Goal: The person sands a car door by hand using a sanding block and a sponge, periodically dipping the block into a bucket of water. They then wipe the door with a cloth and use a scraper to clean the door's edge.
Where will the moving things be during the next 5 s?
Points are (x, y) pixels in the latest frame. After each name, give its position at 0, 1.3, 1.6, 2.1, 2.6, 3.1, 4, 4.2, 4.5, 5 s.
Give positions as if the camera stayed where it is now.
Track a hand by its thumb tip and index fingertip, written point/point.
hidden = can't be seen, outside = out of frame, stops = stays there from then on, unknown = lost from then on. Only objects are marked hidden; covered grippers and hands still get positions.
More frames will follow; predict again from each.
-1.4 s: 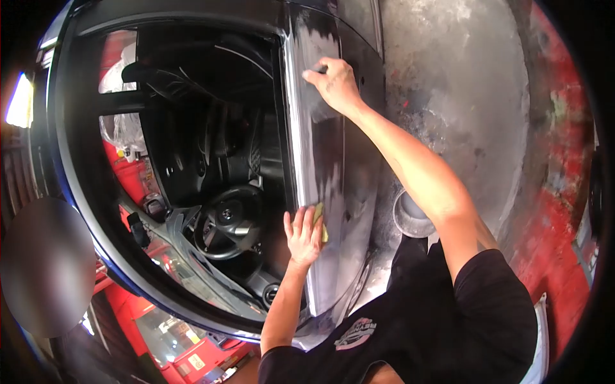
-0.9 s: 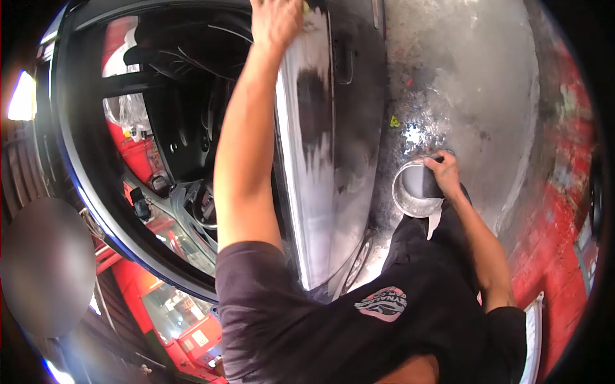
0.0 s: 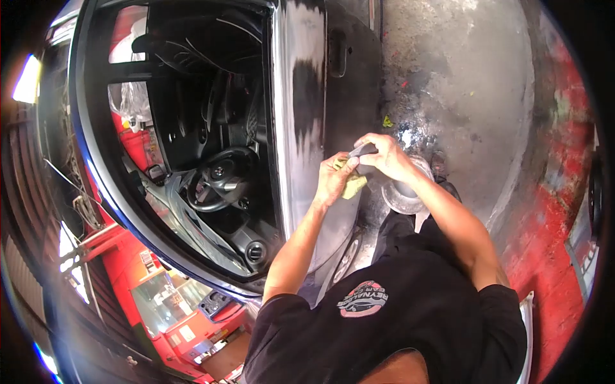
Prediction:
yellow-green cloth: (351, 181) (297, 203) (296, 200) (299, 200) stops
dark sanding block: (361, 152) (303, 181) (296, 76) hidden hidden hidden hidden hidden hidden hidden
left hand: (356, 159)/(355, 162) (302, 208)/(302, 199) (299, 207)/(299, 198) (302, 205)/(302, 195) stops
right hand: (362, 157)/(358, 145) (299, 168)/(300, 148) (291, 95)/(302, 71) (303, 124)/(315, 102) (307, 106)/(318, 84) (309, 59)/(319, 42) (310, 78)/(320, 60) (310, 127)/(318, 106) (310, 84)/(321, 65) (309, 115)/(319, 95)

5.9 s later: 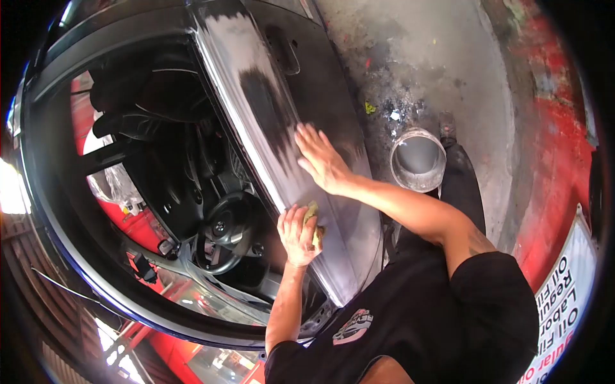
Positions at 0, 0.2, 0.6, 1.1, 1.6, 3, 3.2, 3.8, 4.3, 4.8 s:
right hand: (295, 148)/(293, 121) (271, 93)/(274, 70) (269, 97)/(271, 71) (270, 99)/(272, 76) (289, 134)/(289, 109) (277, 119)/(277, 94) (279, 128)/(281, 100) (283, 140)/(282, 112) (268, 105)/(270, 80) (272, 100)/(277, 75)

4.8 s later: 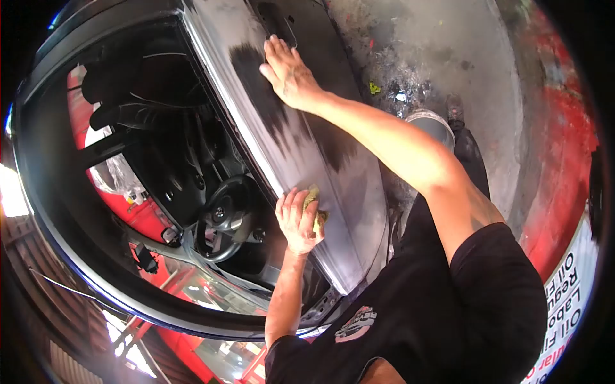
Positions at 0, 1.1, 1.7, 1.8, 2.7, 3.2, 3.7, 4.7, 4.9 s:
right hand: (266, 77)/(271, 50) (309, 165)/(303, 137) (297, 133)/(293, 105) (312, 166)/(309, 139) (311, 171)/(305, 145) (287, 131)/(287, 103) (285, 128)/(288, 100) (294, 145)/(294, 115) (248, 57)/(249, 37)

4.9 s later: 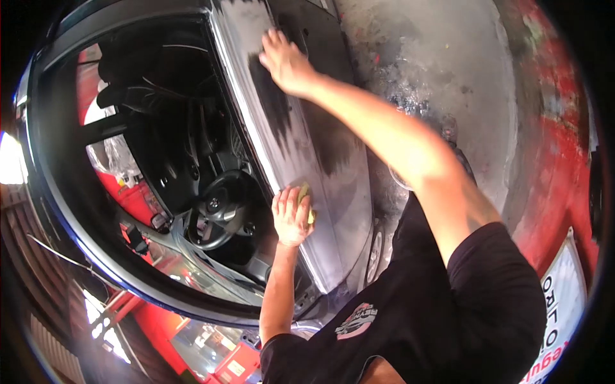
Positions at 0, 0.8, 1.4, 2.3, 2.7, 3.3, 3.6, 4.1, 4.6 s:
yellow-green cloth: (307, 203) (279, 12) (333, 99) (396, 256) (404, 230) (416, 157) (407, 138) (389, 198) (292, 172)
dark sanding block: hidden (541, 188) (503, 115) (371, 258) (401, 237) (451, 171) (453, 164) (469, 186) (469, 235)
left hand: (312, 209)/(307, 195) (280, 19)/(279, 4) (352, 229)/(351, 223) (392, 274)/(368, 262) (394, 244)/(396, 232) (450, 174)/(451, 174) (453, 165)/(453, 164) (472, 189)/(461, 187) (468, 239)/(460, 237)
right hand: (265, 64)/(267, 45) (544, 176)/(543, 174) (500, 107)/(497, 103) (381, 239)/(378, 238) (393, 240)/(388, 230) (416, 161)/(407, 162) (411, 143)/(408, 140) (403, 192)/(392, 198) (311, 155)/(306, 163)

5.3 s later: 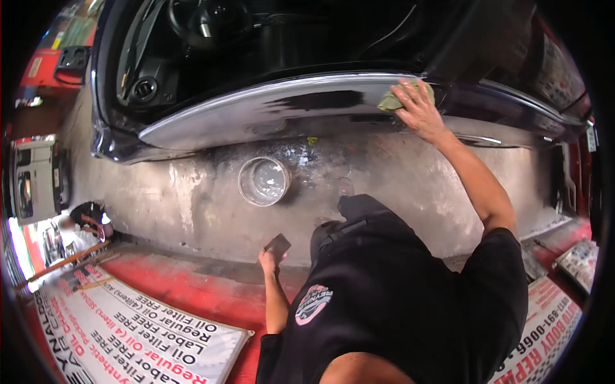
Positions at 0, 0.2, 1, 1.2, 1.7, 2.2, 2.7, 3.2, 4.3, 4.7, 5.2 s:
yellow-green cloth: (404, 97) (348, 95) (399, 91) (393, 88) (363, 106) stops
dark sanding block: (278, 248) (287, 232) (313, 263) (323, 241) (327, 189) (331, 117) (323, 115) (344, 110) (307, 113) (288, 116) (311, 112)
left hand: (271, 247)/(271, 240) (284, 234)/(282, 225) (307, 266)/(302, 258) (314, 245)/(310, 236) (337, 135)/(320, 134) (352, 104)/(328, 113) (340, 106)/(317, 115) (357, 106)/(331, 112) (314, 108)/(292, 117) (300, 111)/(279, 120) (315, 108)/(293, 117)
right hand: (401, 116)/(398, 110) (353, 116)/(349, 111) (405, 110)/(398, 106) (409, 104)/(395, 104) (387, 101)/(370, 107) (385, 96)/(366, 106) (381, 95)/(363, 105) stops

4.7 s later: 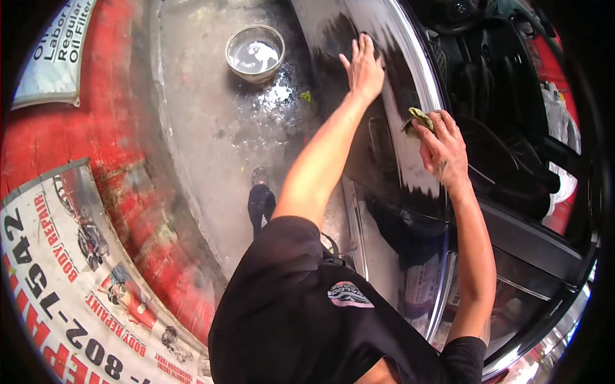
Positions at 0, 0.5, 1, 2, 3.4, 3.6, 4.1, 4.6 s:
yellow-green cloth: (418, 121) (417, 121) (418, 120) (417, 121) (428, 179) (426, 173) (424, 170) (425, 176)
dark sanding block: (374, 50) (383, 73) (393, 87) (390, 75) (406, 125) (395, 52) (411, 88) hidden
left hand: (382, 62)/(366, 40) (390, 78)/(374, 55) (399, 95)/(387, 69) (394, 92)/(384, 63) (421, 132)/(412, 103) (411, 67)/(395, 44) (419, 102)/(413, 74) (421, 151)/(423, 120)
right hand: (429, 145)/(417, 123) (428, 144)/(417, 122) (429, 144)/(418, 123) (429, 144)/(417, 124) (428, 196)/(426, 188) (426, 193)/(427, 186) stops

